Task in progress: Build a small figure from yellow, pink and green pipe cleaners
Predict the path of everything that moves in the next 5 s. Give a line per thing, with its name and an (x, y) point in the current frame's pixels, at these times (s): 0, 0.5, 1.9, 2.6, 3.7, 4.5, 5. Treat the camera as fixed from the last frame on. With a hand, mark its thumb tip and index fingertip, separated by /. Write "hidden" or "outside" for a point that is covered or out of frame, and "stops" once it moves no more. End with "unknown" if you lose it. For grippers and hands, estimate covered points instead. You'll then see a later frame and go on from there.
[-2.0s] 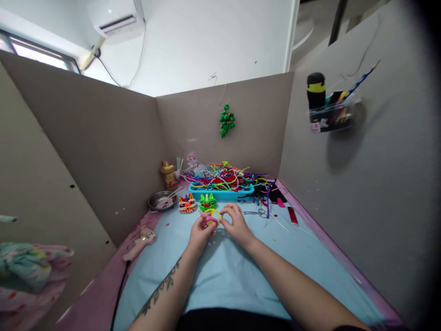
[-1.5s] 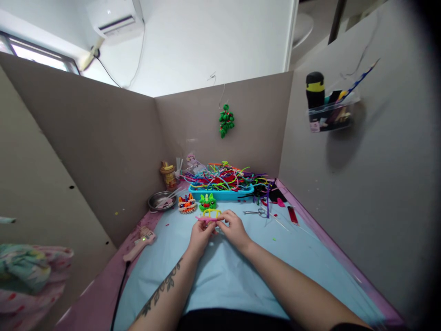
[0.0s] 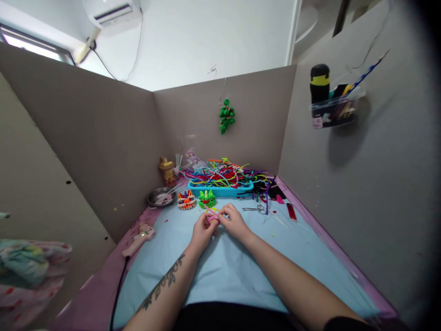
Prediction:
left hand: (219, 221)/(215, 218) (219, 223)/(215, 217) (215, 218)/(209, 211) stops

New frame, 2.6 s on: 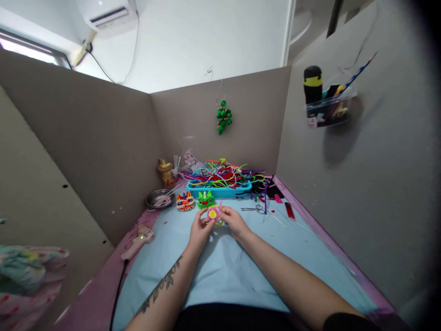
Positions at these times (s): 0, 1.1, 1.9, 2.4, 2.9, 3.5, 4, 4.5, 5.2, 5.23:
right hand: (218, 212)/(219, 217) (223, 212)/(218, 211) (223, 214)/(219, 216) (221, 217)/(220, 218) (218, 229)/(214, 218) (214, 223)/(216, 224) (217, 216)/(217, 214) (217, 216)/(218, 217) (217, 220)/(217, 218) (217, 220)/(216, 219)

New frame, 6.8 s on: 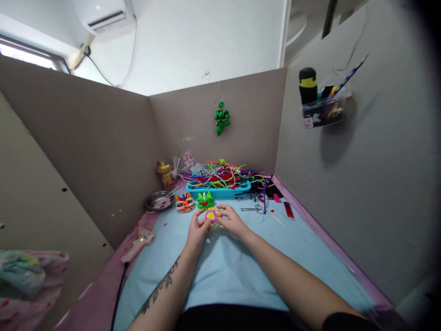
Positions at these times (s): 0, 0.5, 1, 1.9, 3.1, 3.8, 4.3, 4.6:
pink and yellow pipe cleaner figure: (213, 218) (212, 217) (212, 218) (212, 217) (215, 222) (215, 224) stops

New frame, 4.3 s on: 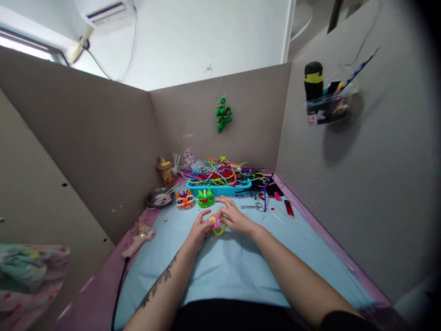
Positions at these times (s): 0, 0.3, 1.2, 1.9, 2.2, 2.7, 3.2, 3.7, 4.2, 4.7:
pink and yellow pipe cleaner figure: (216, 223) (216, 222) (215, 219) (216, 220) (215, 218) (213, 217) (214, 217) (214, 213) (209, 212) (210, 212)
left hand: (216, 220)/(212, 212) (216, 221)/(212, 212) (215, 219)/(210, 210) (216, 220)/(210, 210) (216, 219)/(209, 210) (218, 221)/(211, 210) (218, 221)/(212, 210) (210, 214)/(204, 208) stops
right hand: (222, 218)/(219, 219) (220, 217)/(218, 218) (219, 212)/(218, 212) (219, 213)/(218, 216) (219, 214)/(218, 215) (219, 214)/(218, 217) (218, 215)/(216, 219) (219, 209)/(218, 214) (215, 217)/(215, 216) (212, 216)/(214, 217)

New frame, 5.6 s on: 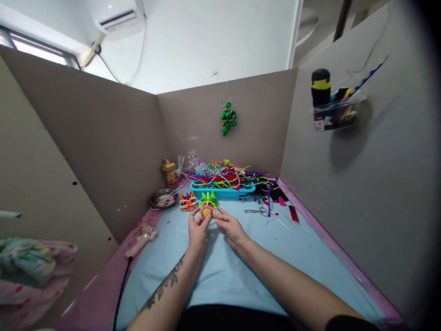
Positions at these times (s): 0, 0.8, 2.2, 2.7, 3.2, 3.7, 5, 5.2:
pink and yellow pipe cleaner figure: (207, 211) (213, 215) (214, 215) (214, 215) (213, 215) (217, 217) stops
left hand: (210, 215)/(200, 209) (213, 216)/(208, 211) (213, 216)/(209, 213) (213, 216)/(208, 214) (213, 216)/(206, 213) (217, 219)/(208, 210) (218, 220)/(208, 209) (214, 218)/(208, 211)
right hand: (215, 219)/(212, 214) (216, 218)/(215, 219) (216, 219)/(215, 221) (216, 219)/(215, 222) (217, 217)/(216, 219) (221, 214)/(221, 217) (220, 214)/(220, 216) (218, 216)/(219, 220)

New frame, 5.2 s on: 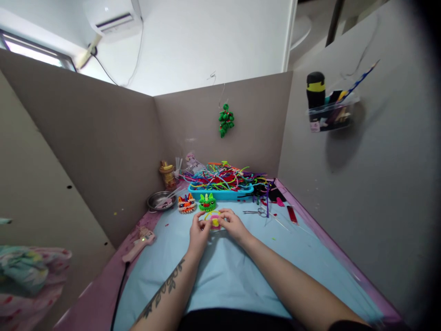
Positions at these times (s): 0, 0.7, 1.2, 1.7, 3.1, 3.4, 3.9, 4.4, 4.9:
right hand: (217, 219)/(217, 222) (215, 216)/(216, 224) (217, 216)/(215, 220) (223, 211)/(220, 212) (219, 217)/(219, 218) (220, 217)/(219, 219) (255, 183)/(255, 181) (232, 183)/(229, 184) (235, 181)/(230, 179)

